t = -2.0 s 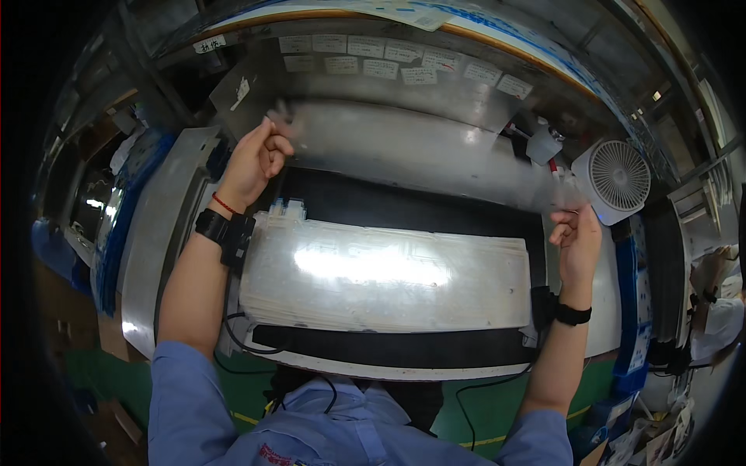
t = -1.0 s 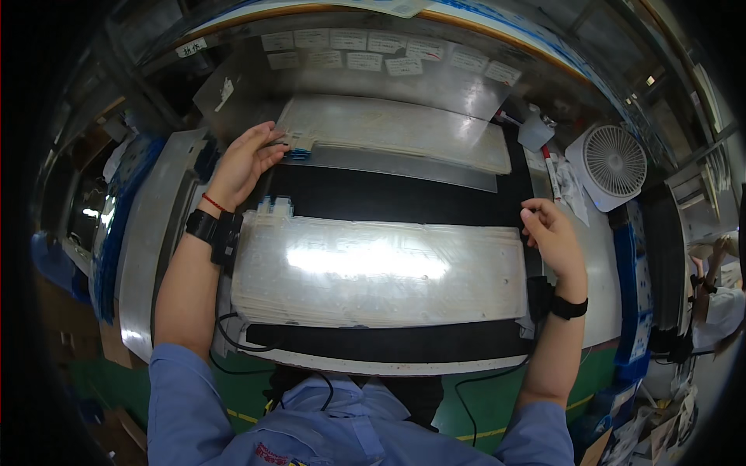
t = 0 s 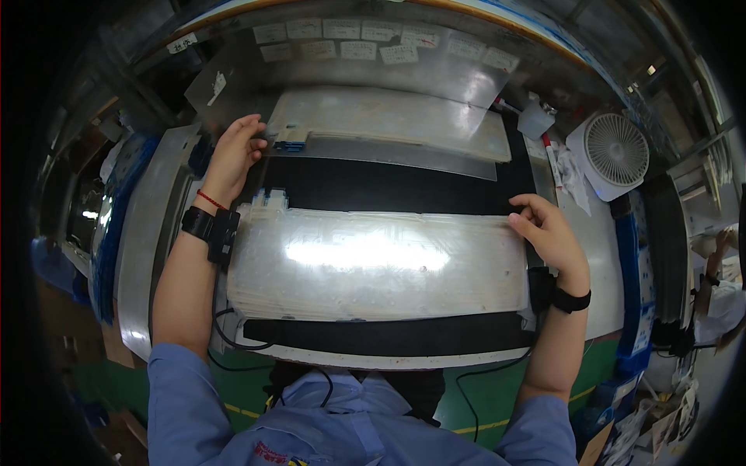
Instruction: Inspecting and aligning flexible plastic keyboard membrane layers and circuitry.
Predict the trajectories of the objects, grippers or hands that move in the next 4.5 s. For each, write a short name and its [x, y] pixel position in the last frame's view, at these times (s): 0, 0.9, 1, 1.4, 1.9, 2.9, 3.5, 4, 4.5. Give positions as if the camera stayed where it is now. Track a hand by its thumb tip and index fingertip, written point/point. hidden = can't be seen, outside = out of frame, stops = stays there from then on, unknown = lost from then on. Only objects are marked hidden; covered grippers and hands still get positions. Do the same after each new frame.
clear keyboard membrane sheet: [380, 263] [383, 260] [386, 251] [394, 236] [394, 227] [401, 150] [405, 151] [399, 137] [392, 117]
stack of keyboard membranes: [380, 267] [383, 263] [386, 254] [391, 242] [386, 249] stops
left hand: [252, 122]/[260, 117] [253, 121]/[265, 118] [257, 119]/[276, 124] [286, 144]/[297, 133] [269, 122]/[289, 123] [262, 120]/[275, 122] [267, 121]/[278, 119] [262, 124]/[274, 124] [259, 117]/[271, 117]
right hand: [512, 220]/[514, 207] [516, 232]/[512, 227] [526, 222]/[522, 218] [515, 222]/[513, 213] [530, 204]/[527, 198] [550, 183]/[542, 186] [550, 189]/[549, 178] [548, 186]/[548, 169] [517, 221]/[514, 202]

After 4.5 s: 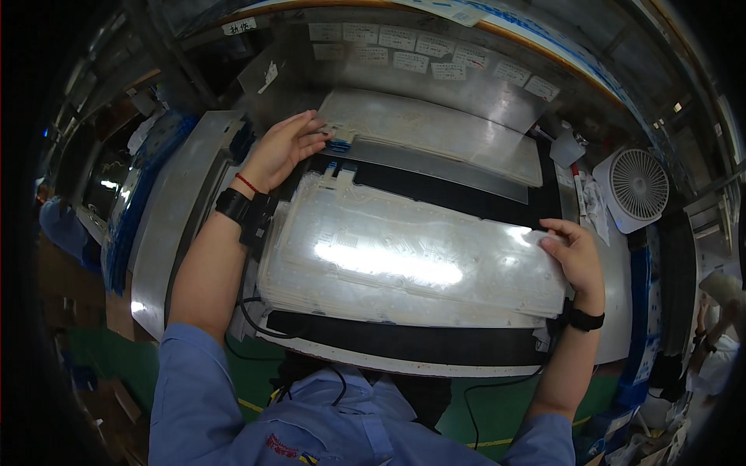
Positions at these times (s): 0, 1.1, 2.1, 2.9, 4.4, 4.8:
clear keyboard membrane sheet: [422, 247] [440, 162] [448, 165] [431, 128] [437, 128] [437, 128]
clear keyboard membrane sheet: hidden hidden hidden [421, 248] [436, 218] [436, 211]
left hand: [307, 113]/[317, 114] [311, 117]/[321, 123] [319, 124]/[325, 129] [305, 115]/[312, 112] [328, 136]/[333, 136] [322, 123]/[333, 129]
right hand: [543, 244]/[542, 226] [576, 211]/[568, 207] [574, 216]/[580, 196] [539, 248]/[539, 228] [561, 224]/[559, 215] [562, 222]/[559, 217]

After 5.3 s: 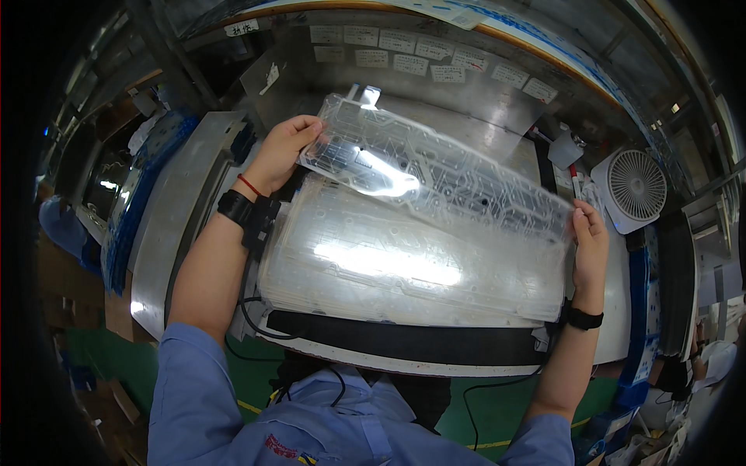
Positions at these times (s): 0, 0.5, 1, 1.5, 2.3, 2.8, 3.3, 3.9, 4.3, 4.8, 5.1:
clear keyboard membrane sheet: [441, 172] [447, 173] [451, 172] [452, 175] [456, 158] [445, 176] [450, 176] [436, 131] [436, 131] [436, 131] hidden
clear keyboard membrane sheet: hidden hidden hidden hidden hidden hidden hidden [426, 247] [426, 241] [442, 199] [443, 174]
left hand: [318, 124]/[327, 127] [317, 124]/[327, 129] [318, 125]/[324, 132] [318, 125]/[323, 133] [312, 115]/[322, 123] [324, 127]/[334, 118] [322, 130]/[329, 131] [305, 118]/[313, 115] [301, 116]/[311, 119] [331, 134]/[337, 140] [318, 122]/[326, 125]
right hand: [578, 210]/[572, 206] [583, 211]/[573, 211] [585, 211]/[575, 213] [584, 211]/[574, 213] [592, 211]/[581, 214] [580, 213]/[589, 192] [577, 217]/[583, 197] [561, 219]/[559, 207] [553, 228]/[551, 227] [568, 219]/[565, 215] [580, 211]/[571, 212]

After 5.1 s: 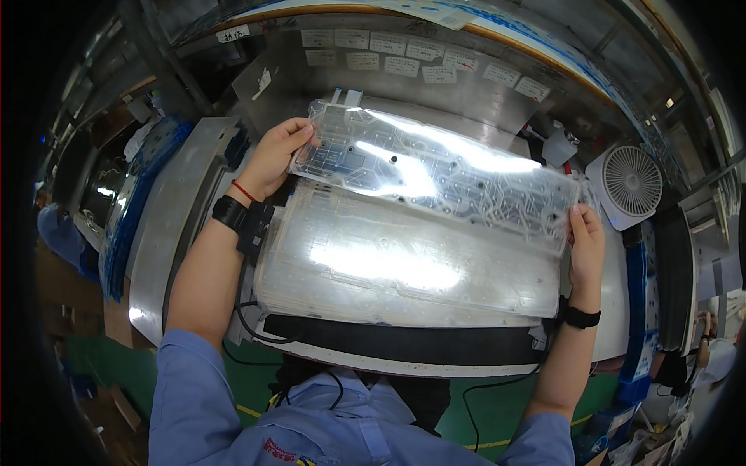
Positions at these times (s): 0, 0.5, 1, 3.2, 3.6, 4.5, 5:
clear keyboard membrane sheet: [436, 175] [438, 173] [444, 162] [430, 129] hidden hidden hidden
clear keyboard membrane sheet: hidden hidden [419, 252] [435, 196] [442, 170] stops
left hand: [310, 126]/[318, 129] [310, 127]/[316, 134] [302, 122]/[309, 128] [323, 140]/[332, 148] [313, 128]/[322, 132] [309, 126]/[316, 134] [307, 122]/[320, 119]
right hand: [574, 208]/[565, 210] [577, 208]/[568, 212] [584, 208]/[573, 212] [561, 216]/[560, 212] [577, 208]/[569, 211] [584, 207]/[574, 209] [583, 210]/[581, 199]

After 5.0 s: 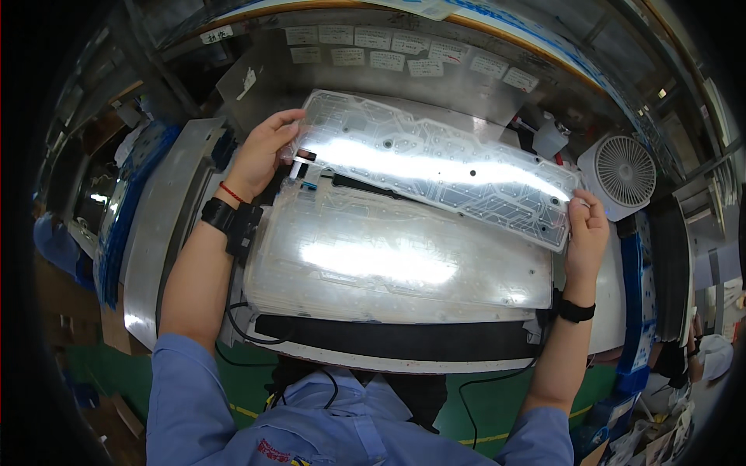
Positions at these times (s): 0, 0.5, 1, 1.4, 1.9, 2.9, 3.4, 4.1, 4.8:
clear keyboard membrane sheet: [434, 165] [436, 154] [413, 126] [413, 126] [413, 126] [413, 126] [413, 126] hidden hidden
clear keyboard membrane sheet: hidden hidden [409, 248] [409, 246] [412, 241] [410, 179] [413, 180] [420, 171] [428, 188]
left hand: [293, 121]/[306, 117] [292, 125]/[304, 126] [284, 120]/[291, 117] [283, 120]/[291, 120] [285, 121]/[297, 123] [294, 123]/[302, 128] [294, 121]/[301, 127] [293, 124]/[300, 131] [281, 113]/[295, 119]
right hand: [575, 201]/[574, 190] [575, 200]/[582, 179] [543, 212]/[542, 206] [526, 238]/[524, 221] [536, 226]/[535, 220] [564, 201]/[555, 203] [544, 214]/[545, 203] [556, 206]/[549, 207] [573, 202]/[571, 194]

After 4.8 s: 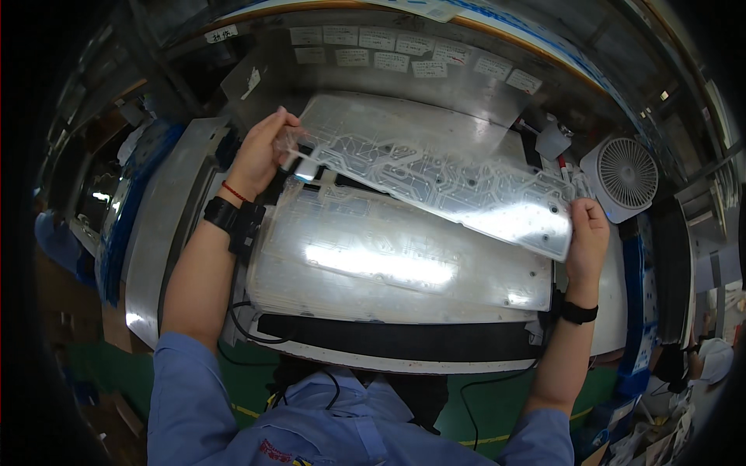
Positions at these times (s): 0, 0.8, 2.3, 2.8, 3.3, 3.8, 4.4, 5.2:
clear keyboard membrane sheet: [431, 189] [418, 127] [418, 127] hidden hidden hidden hidden hidden
clear keyboard membrane sheet: hidden [410, 246] [426, 197] [432, 172] [433, 164] [438, 158] [417, 130] [417, 130]
left hand: [285, 113]/[299, 120] [287, 119]/[293, 116] [305, 129]/[314, 134] [294, 123]/[302, 128] [285, 114]/[297, 120] [295, 126]/[305, 128] [283, 122]/[292, 120] [300, 125]/[307, 133]
right hand: [575, 203]/[573, 195] [537, 223]/[535, 214] [564, 203]/[557, 202] [568, 201]/[560, 204] [574, 203]/[572, 192] [571, 205]/[578, 182] [535, 229]/[533, 224] [538, 228]/[533, 224]

